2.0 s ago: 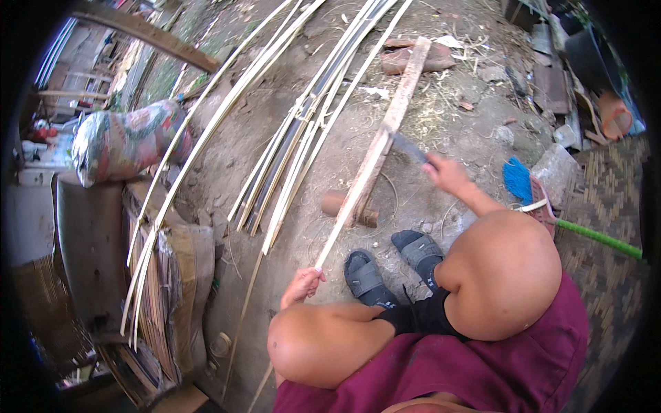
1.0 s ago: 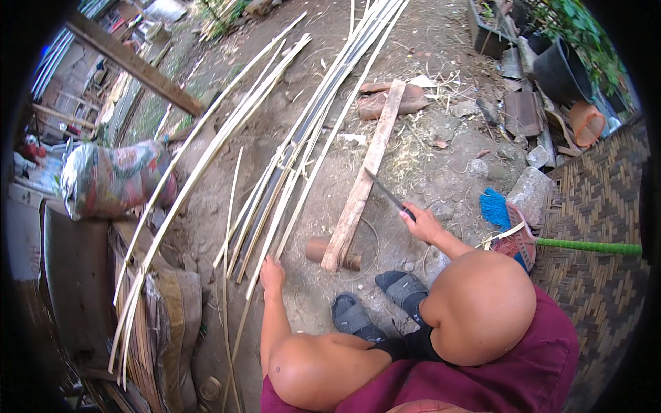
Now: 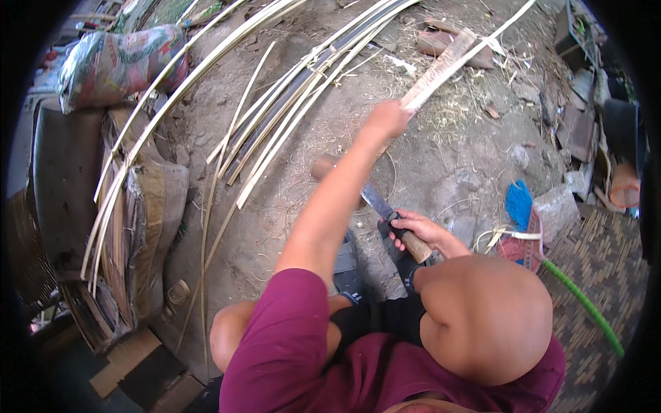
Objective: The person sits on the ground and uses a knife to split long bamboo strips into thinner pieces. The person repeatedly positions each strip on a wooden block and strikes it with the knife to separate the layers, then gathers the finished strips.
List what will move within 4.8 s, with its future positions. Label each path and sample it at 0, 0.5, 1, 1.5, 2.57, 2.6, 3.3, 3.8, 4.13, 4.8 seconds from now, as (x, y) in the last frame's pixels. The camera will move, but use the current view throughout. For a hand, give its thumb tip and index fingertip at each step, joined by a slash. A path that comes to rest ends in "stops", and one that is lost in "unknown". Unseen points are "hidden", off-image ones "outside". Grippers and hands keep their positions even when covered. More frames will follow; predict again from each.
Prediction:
large knife with wooden handle: (390, 218) (413, 162) (350, 188) (348, 196) (348, 174) (366, 143) (336, 223) (406, 172) (422, 139) (405, 164)
long thin bamboo strip: (429, 88) (429, 93) (425, 94) (425, 93) (418, 96) (419, 98) (413, 94) (400, 94) (421, 86) (422, 104)
left hand: (410, 114)/(399, 110) (419, 104)/(413, 101) (419, 105)/(415, 104) (420, 104)/(410, 99) (409, 103)/(409, 106) (409, 103)/(409, 106) (407, 102)/(407, 104) (317, 150)/(310, 150) (318, 197)/(319, 207) (314, 207)/(316, 216)
right hand: (392, 223)/(386, 223) (410, 176)/(409, 176) (389, 212)/(387, 213) (387, 224)/(387, 226) (385, 219)/(385, 224) (390, 205)/(388, 211) (384, 231)/(385, 232) (412, 195)/(414, 181) (439, 170)/(439, 143) (419, 172)/(421, 160)

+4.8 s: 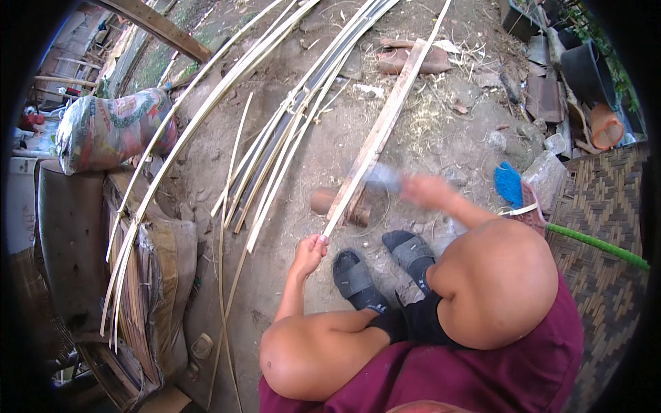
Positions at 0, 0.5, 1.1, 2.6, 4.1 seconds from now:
large knife with wooden handle: (389, 180) (450, 108) (361, 221) (369, 195) (372, 190)
long thin bamboo strip: (388, 121) (374, 147) (375, 144) (353, 176) (360, 164)
left hand: (317, 241)/(321, 249) (305, 271)/(306, 278) (310, 261)/(313, 270) (327, 240)/(321, 238) (316, 263)/(320, 277)
right hand: (404, 183)/(402, 172) (444, 129)/(448, 128) (384, 218)/(380, 203) (396, 190)/(394, 178) (396, 184)/(394, 176)

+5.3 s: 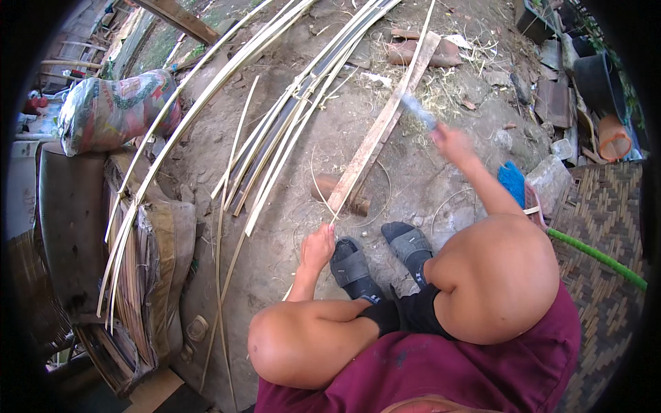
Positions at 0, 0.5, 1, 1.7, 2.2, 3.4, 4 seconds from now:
large knife with wooden handle: (426, 118) (389, 153) (367, 199) (438, 111) (363, 205) (381, 160) (394, 151)
long thin bamboo strip: (369, 158) (353, 185) (353, 183) (336, 195) (342, 197) (332, 206) (327, 215)
left hand: (331, 228)/(328, 234) (306, 263)/(309, 278) (319, 237)/(321, 250) (316, 240)/(315, 250) (312, 240)/(313, 256) (323, 227)/(322, 236) (299, 267)/(301, 282)
right hand: (434, 138)/(437, 128) (395, 179)/(394, 166) (400, 175)/(401, 165) (435, 136)/(439, 131) (383, 195)/(383, 181) (405, 179)/(405, 170) (401, 168)/(403, 157)

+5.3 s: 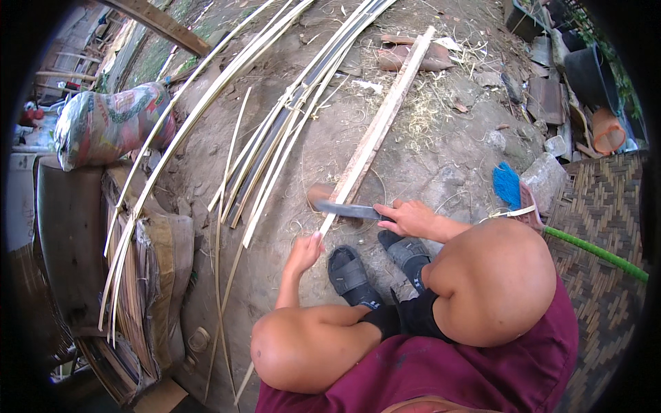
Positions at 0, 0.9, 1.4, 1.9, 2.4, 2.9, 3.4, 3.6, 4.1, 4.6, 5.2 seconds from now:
large knife with wooden handle: (364, 213) (409, 137) (436, 109) (451, 108) (363, 199) (426, 108) (358, 189) (455, 107) (381, 167) (374, 173) (439, 116)
long thin bamboo strip: (330, 218) (319, 227) (318, 231) (315, 241) (331, 228) (317, 246) (309, 243) (317, 242) (313, 243) (307, 241) (312, 234)
left hand: (310, 240)/(314, 258) (303, 255)/(307, 267) (301, 261)/(304, 268) (314, 250)/(315, 258) (329, 230)/(330, 241) (309, 259)/(312, 275) (316, 239)/(311, 249) (318, 243)/(317, 251) (302, 253)/(306, 268) (308, 244)/(312, 252) (315, 237)/(315, 246)
right hand: (379, 217)/(378, 204) (410, 159)/(411, 149) (438, 129)/(442, 123) (444, 128)/(449, 125) (383, 209)/(383, 194) (430, 129)/(435, 124) (388, 196)/(388, 180) (451, 125)/(456, 120) (384, 194)/(384, 180) (390, 191)/(391, 181) (439, 129)/(441, 125)

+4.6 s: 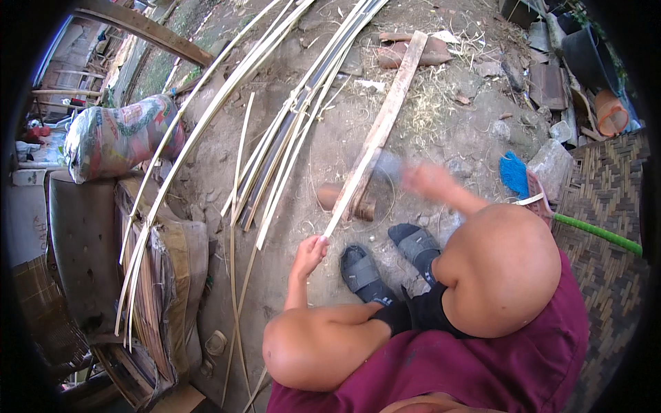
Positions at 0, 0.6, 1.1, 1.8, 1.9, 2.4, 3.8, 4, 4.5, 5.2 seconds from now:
large knife with wooden handle: (390, 166) (451, 107) (404, 160) (418, 137) (428, 144) (427, 142) (429, 153) (435, 147) (440, 160) (440, 160)
long thin bamboo strip: (325, 236) (330, 229) (337, 232) (297, 239) (261, 225) (240, 247) hidden hidden hidden hidden
bunch of thin bamboo strips: hidden hidden hidden hidden hidden hidden (196, 257) (167, 255) (247, 222) (360, 109)
left hand: (326, 239)/(330, 247) (332, 232)/(333, 241) (332, 234)/(338, 251) (296, 235)/(304, 247) (265, 215)/(272, 226) (256, 253)/(229, 250) (201, 306)/(192, 307) (192, 308)/(189, 312) (273, 175)/(251, 174) (263, 150)/(229, 115)
right hand: (406, 184)/(407, 174) (452, 120)/(454, 116) (408, 184)/(411, 172) (428, 143)/(431, 136) (433, 151)/(436, 141) (437, 156)/(438, 146) (435, 168)/(438, 157) (445, 165)/(448, 153) (378, 150)/(362, 131) (409, 4)/(403, 28)

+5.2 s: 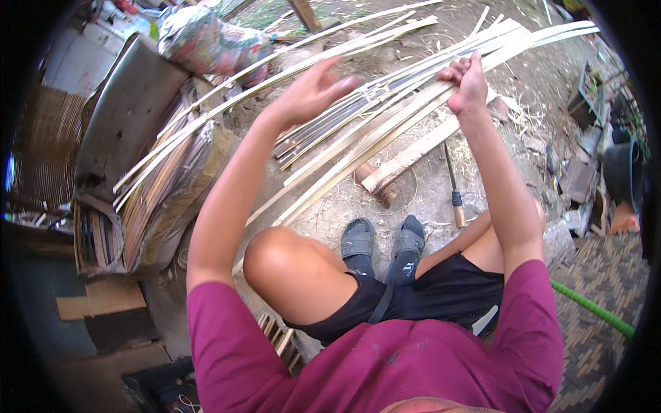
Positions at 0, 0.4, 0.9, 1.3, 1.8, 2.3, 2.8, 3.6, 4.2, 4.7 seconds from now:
bunch of thin bamboo strips: (418, 105) (417, 117) (378, 88) (384, 85) (382, 78) (408, 80) (445, 117) (398, 153) (371, 144) (368, 152)
left hand: (359, 85)/(338, 62) (358, 186)/(352, 152) (349, 129)/(334, 137) (362, 123)/(348, 130) (359, 118)/(342, 128) (382, 143)/(360, 123) (367, 205)/(362, 198) (375, 160)/(363, 184) (286, 118)/(282, 112) (167, 203)/(197, 193)
right hand: (477, 54)/(467, 66) (515, 55)/(505, 61) (446, 79)/(422, 87) (391, 86)/(393, 96) (464, 64)/(462, 63) (424, 63)/(416, 63) (480, 80)/(473, 80) (421, 92)/(431, 76) (373, 146)/(366, 143) (360, 155)/(365, 152)

